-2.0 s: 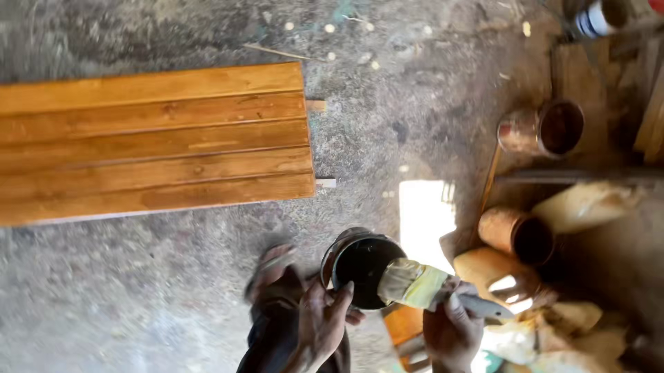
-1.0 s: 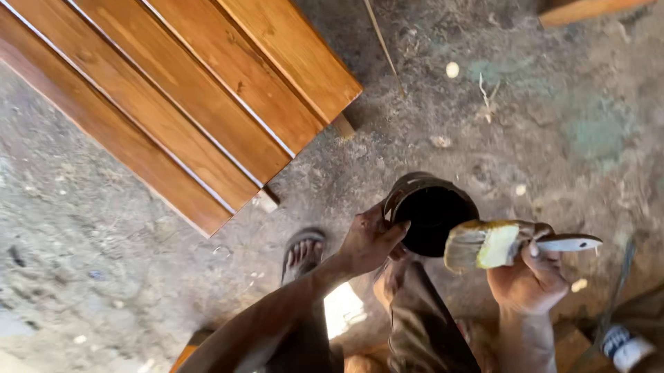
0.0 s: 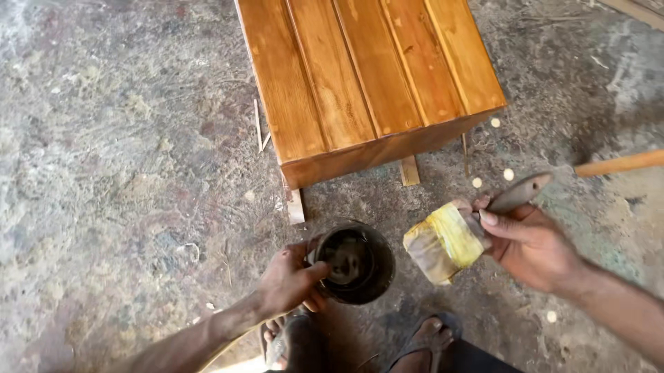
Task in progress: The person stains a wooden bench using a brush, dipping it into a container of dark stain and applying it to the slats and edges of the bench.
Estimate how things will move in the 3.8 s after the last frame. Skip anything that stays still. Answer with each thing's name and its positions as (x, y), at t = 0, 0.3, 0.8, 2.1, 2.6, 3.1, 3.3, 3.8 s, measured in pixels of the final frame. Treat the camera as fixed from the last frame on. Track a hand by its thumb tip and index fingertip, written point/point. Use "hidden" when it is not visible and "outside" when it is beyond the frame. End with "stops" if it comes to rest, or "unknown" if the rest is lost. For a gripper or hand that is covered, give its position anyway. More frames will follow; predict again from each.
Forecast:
small metal stain can with wire handle: (353, 263) (310, 254) (290, 243) (289, 248) (237, 242) (221, 263) (226, 239) (231, 223)
wide paintbrush with yellow band: (469, 226) (395, 212) (352, 233) (364, 253) (365, 202) (372, 210) (370, 209) (342, 219)
left hand: (330, 268)/(336, 252) (287, 262)/(294, 249) (273, 256)/(270, 235) (270, 268)/(265, 253) (222, 264)/(220, 254) (186, 289)/(189, 271) (198, 260)/(201, 247) (214, 243)/(215, 237)
right hand: (489, 218)/(482, 204) (410, 208)/(400, 199) (352, 231)/(358, 226) (379, 258)/(378, 253) (386, 203)/(383, 212) (400, 218)/(383, 219) (401, 216)/(389, 220) (352, 221)/(359, 220)

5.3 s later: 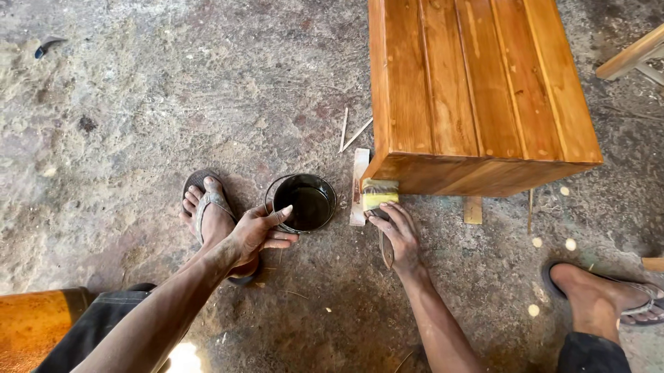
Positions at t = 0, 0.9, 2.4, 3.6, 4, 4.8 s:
wide paintbrush with yellow band: (382, 210) (382, 215) (400, 210) (433, 199) (457, 207) (423, 214)
right hand: (383, 227)/(371, 216) (383, 222)/(379, 221) (393, 223)/(389, 223) (437, 210)/(432, 215) (454, 220)/(451, 227) (417, 221)/(414, 227)

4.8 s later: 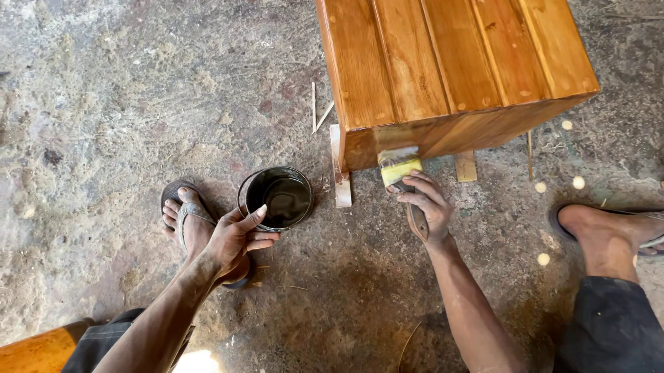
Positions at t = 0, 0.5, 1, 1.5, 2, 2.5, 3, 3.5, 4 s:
small metal stain can with wire handle: (278, 198) (277, 199) (279, 198) (321, 221) (389, 224) (391, 224) (392, 226) (398, 229) (390, 229)
wide paintbrush with yellow band: (406, 183) (400, 192) (448, 159) (490, 215) (447, 231) (401, 224) (432, 279) (442, 280) (484, 188)
left hand: (265, 208)/(266, 211) (264, 209)/(264, 211) (266, 206)/(266, 210) (310, 231)/(305, 226) (381, 230)/(376, 229) (366, 226)/(360, 218) (369, 223)/(364, 220) (374, 228)/(367, 198) (363, 218)/(358, 202)
right hand: (400, 192)/(398, 199) (405, 201)/(400, 206) (448, 170)/(451, 179) (493, 224)/(509, 234) (451, 228)/(455, 226) (404, 223)/(405, 224) (443, 301)/(435, 305) (457, 302)/(454, 303) (486, 207)/(486, 213)

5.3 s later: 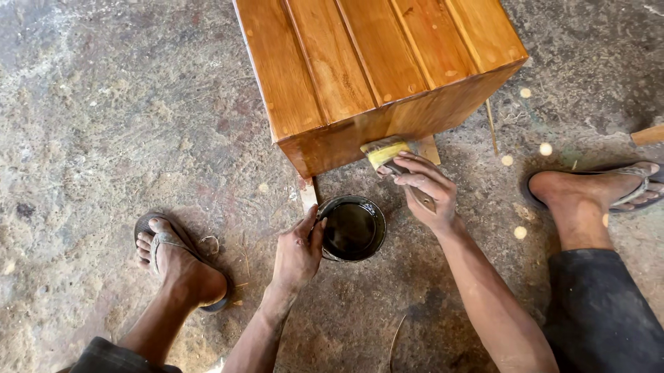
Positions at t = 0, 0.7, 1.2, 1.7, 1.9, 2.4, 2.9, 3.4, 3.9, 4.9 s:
wide paintbrush with yellow band: (395, 166) (429, 153) (420, 148) (401, 172) (405, 174) (429, 153) (461, 139) (447, 142) (422, 166) (500, 136)
right hand: (399, 176)/(396, 183) (426, 170)/(430, 181) (416, 167)/(420, 178) (404, 183)/(405, 188) (409, 184)/(407, 187) (433, 161)/(434, 167) (459, 156)/(467, 163) (446, 159)/(449, 161) (426, 180)/(425, 177) (501, 149)/(513, 150)

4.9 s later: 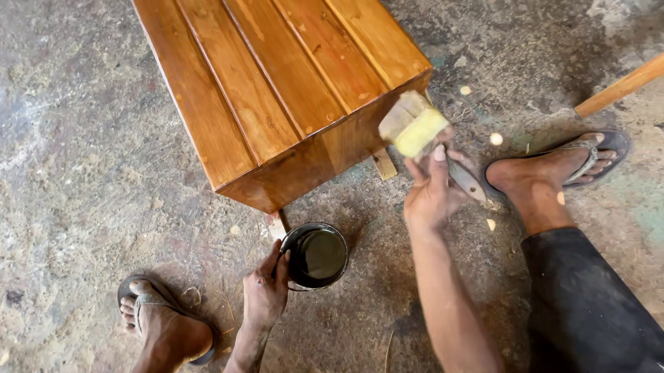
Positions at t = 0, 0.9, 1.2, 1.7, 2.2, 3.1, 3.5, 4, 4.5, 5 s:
wide paintbrush with yellow band: (427, 141) (396, 137) (394, 160) (394, 166) (403, 152) (423, 124) (405, 159) (410, 154) (438, 110) (448, 114)
right hand: (432, 152)/(443, 151) (398, 151)/(410, 154) (394, 165)/(404, 168) (394, 173)/(402, 169) (406, 160)/(413, 157) (423, 138)/(434, 140) (406, 162)/(415, 162) (411, 157)/(417, 157) (440, 119)/(452, 117) (455, 125)/(465, 126)

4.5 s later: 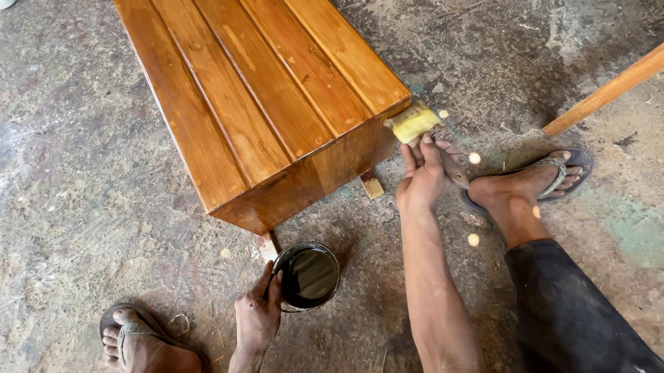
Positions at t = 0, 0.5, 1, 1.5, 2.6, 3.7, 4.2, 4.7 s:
small metal stain can with wire handle: (307, 276) (306, 276) (307, 276) (309, 276) (307, 291) (361, 176) hidden hidden
wide paintbrush with yellow band: (422, 134) (432, 137) (410, 154) (406, 176) (573, 193) (609, 50) hidden hidden
left hand: (276, 279)/(270, 263) (275, 279)/(269, 263) (275, 278)/(269, 263) (279, 275)/(271, 261) (284, 298)/(279, 278) (299, 164)/(309, 166) unknown
right hand: (424, 142)/(435, 140) (438, 147)/(447, 149) (413, 162)/(421, 165) (405, 178)/(412, 179) (577, 199)/(624, 209) outside unknown

